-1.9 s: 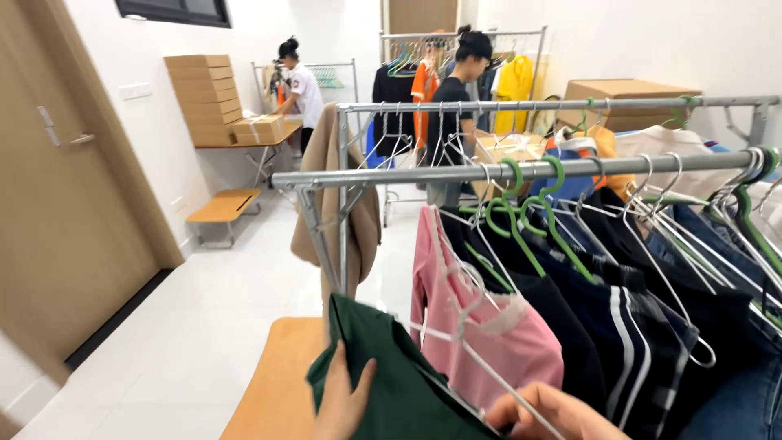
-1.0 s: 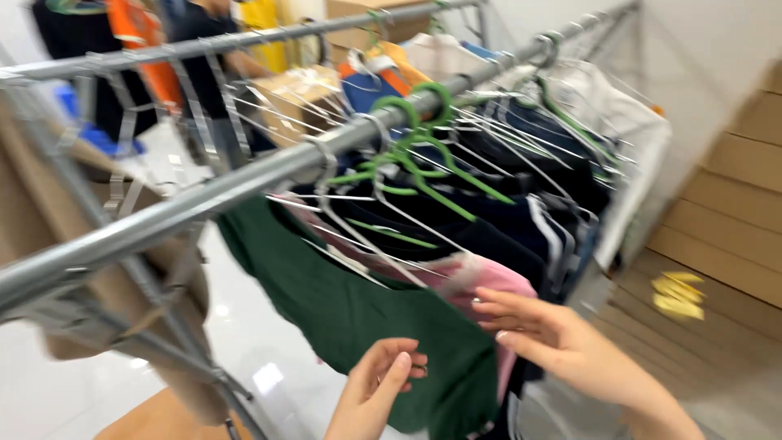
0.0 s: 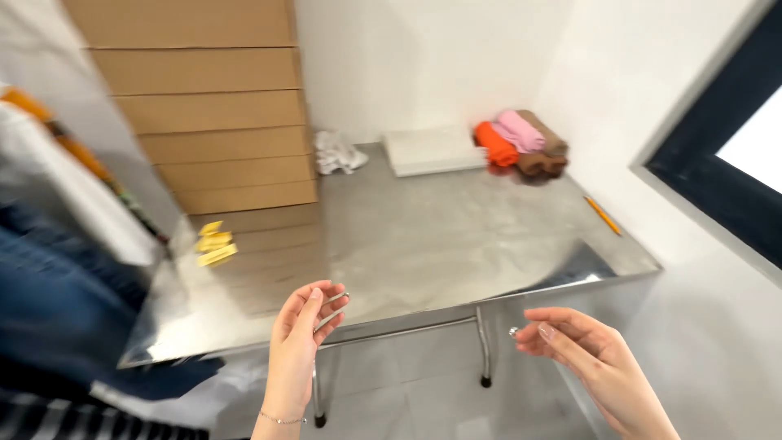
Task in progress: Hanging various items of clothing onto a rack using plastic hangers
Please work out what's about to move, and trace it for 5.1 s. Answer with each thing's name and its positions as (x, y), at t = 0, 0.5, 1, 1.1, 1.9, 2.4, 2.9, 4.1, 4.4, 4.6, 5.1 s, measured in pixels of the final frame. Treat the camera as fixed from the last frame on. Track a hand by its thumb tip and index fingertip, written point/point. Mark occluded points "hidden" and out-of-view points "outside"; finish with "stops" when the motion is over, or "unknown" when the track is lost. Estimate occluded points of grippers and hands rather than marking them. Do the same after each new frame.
light pink T-shirt: (519, 131) (519, 131) (519, 131) (519, 131) (514, 135) (439, 156) (250, 339) hidden hidden hidden hidden
left hand: (314, 292)/(331, 288) (412, 211)/(420, 212) (436, 182)/(442, 184) (436, 184)/(440, 186) (426, 214)/(426, 215) (404, 228)/(408, 230) (259, 351)/(253, 350) unknown
right hand: (546, 328)/(522, 318) (607, 285)/(591, 279) (574, 240)/(562, 240) (564, 224)/(555, 226) (518, 162)/(533, 144) (462, 181)/(459, 160) (313, 341)/(275, 298) unknown

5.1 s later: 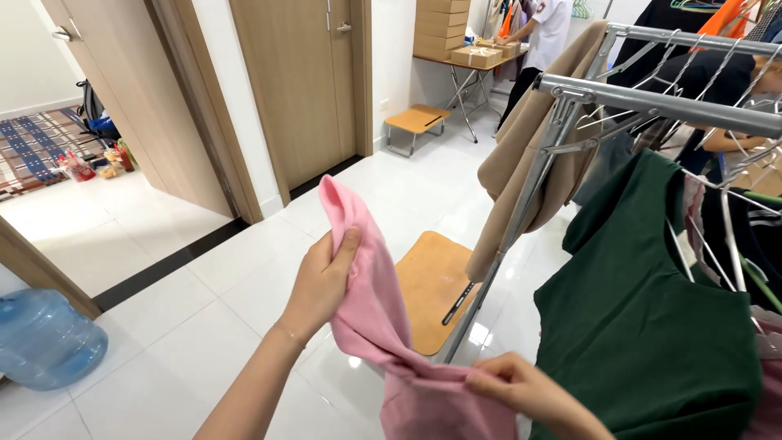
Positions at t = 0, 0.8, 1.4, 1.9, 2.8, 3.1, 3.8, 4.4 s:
light pink T-shirt: (391, 336) (512, 415) (549, 437) outside outside outside outside outside
left hand: (354, 231)/(339, 267) outside/(489, 411) (553, 427)/(538, 427) (605, 355)/(628, 378) outside outside outside (717, 427)/(779, 438)
right hand: (467, 377)/(477, 402) (543, 311)/(554, 352) (562, 351)/(555, 353) outside outside outside outside outside

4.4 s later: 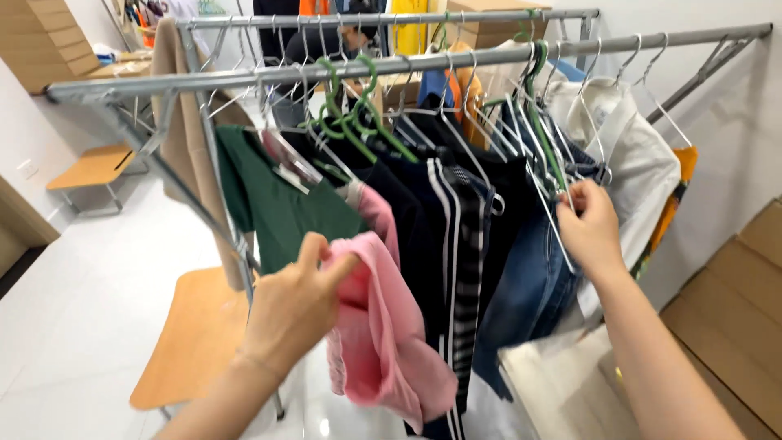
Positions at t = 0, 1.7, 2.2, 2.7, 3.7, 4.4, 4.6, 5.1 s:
light pink T-shirt: (379, 330) outside outside (247, 432) (267, 232) (275, 263) stops
white wire hanger: (525, 165) (345, 403) outside (299, 356) (224, 141) hidden hidden hidden
left hand: (317, 285)/(339, 266) outside outside (130, 420)/(90, 393) (238, 230)/(251, 212) (338, 331)/(377, 308) (433, 378)/(470, 357) outside
right hand: (565, 207)/(565, 204) outside outside/(365, 438) (351, 380)/(351, 399) (271, 233)/(272, 191) outside/(520, 407) outside unknown

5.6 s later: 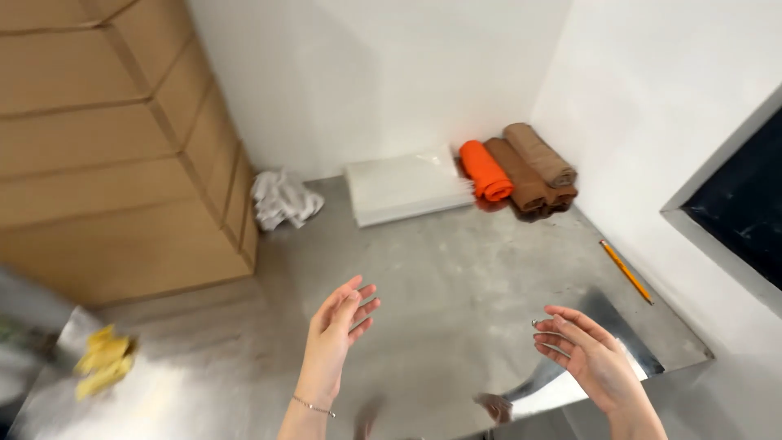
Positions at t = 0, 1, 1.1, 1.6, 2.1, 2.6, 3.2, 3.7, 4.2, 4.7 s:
orange polo shirt with navy collar: (485, 171) (485, 171) (482, 173) (491, 153) (259, 418) outside hidden hidden hidden outside
left hand: (356, 293)/(364, 278) (406, 240)/(406, 242) (398, 253)/(398, 254) (370, 295)/(364, 290) outside outside unknown
right hand: (561, 320)/(547, 310) (478, 191)/(492, 176) (471, 205)/(485, 176) (503, 168)/(503, 151) (320, 388)/(269, 357) outside outside outside unknown

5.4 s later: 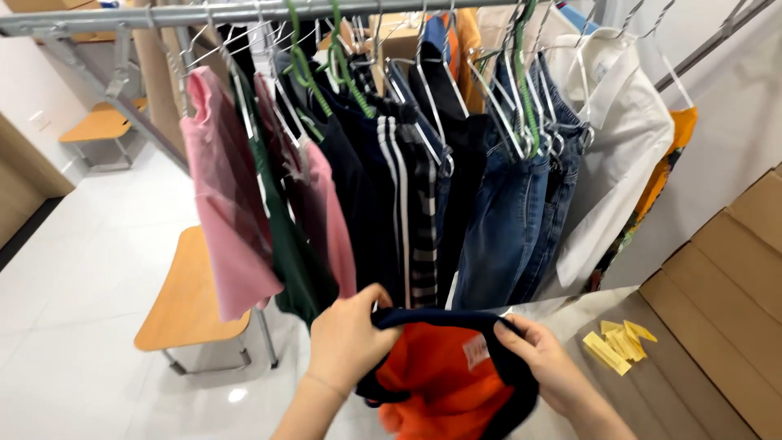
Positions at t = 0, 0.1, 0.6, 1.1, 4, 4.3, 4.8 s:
orange polo shirt with navy collar: (446, 373) (452, 360) (515, 272) (481, 226) outside outside outside
white wire hanger: (513, 104) (513, 104) (513, 104) (522, 78) outside outside outside
left hand: (400, 318)/(386, 309) (419, 323)/(403, 290) (459, 236)/(470, 227) (469, 211)/(464, 206) outside outside outside
right hand: (494, 324)/(488, 338) (486, 310)/(482, 327) (534, 213)/(542, 222) (543, 123)/(547, 119) outside outside (274, 377)/(268, 392)

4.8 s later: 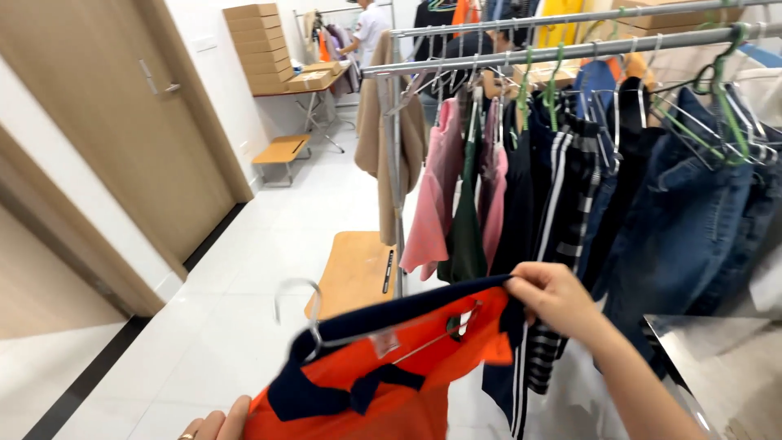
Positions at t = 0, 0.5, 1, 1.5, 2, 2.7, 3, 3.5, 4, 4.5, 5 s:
orange polo shirt with navy collar: (385, 373) (455, 399) (709, 418) (697, 306) (674, 182) (654, 189) (654, 189) (654, 189) (654, 189) hidden hidden
white wire hanger: (328, 345) (472, 348) outside (765, 236) (708, 67) (691, 74) (691, 74) hidden hidden hidden hidden
left hand: (245, 410)/(255, 396) (351, 379)/(377, 362) (487, 299)/(489, 306) (680, 174)/(646, 159) (638, 155)/(619, 114) (645, 170)/(641, 138) (650, 203)/(653, 182) (752, 290)/(770, 281) outside unknown
right hand: (511, 283)/(506, 292) (517, 381)/(513, 356) outside (762, 309)/(772, 282) (684, 113)/(686, 102) (679, 189)/(679, 178) (771, 261)/(761, 254) outside unknown

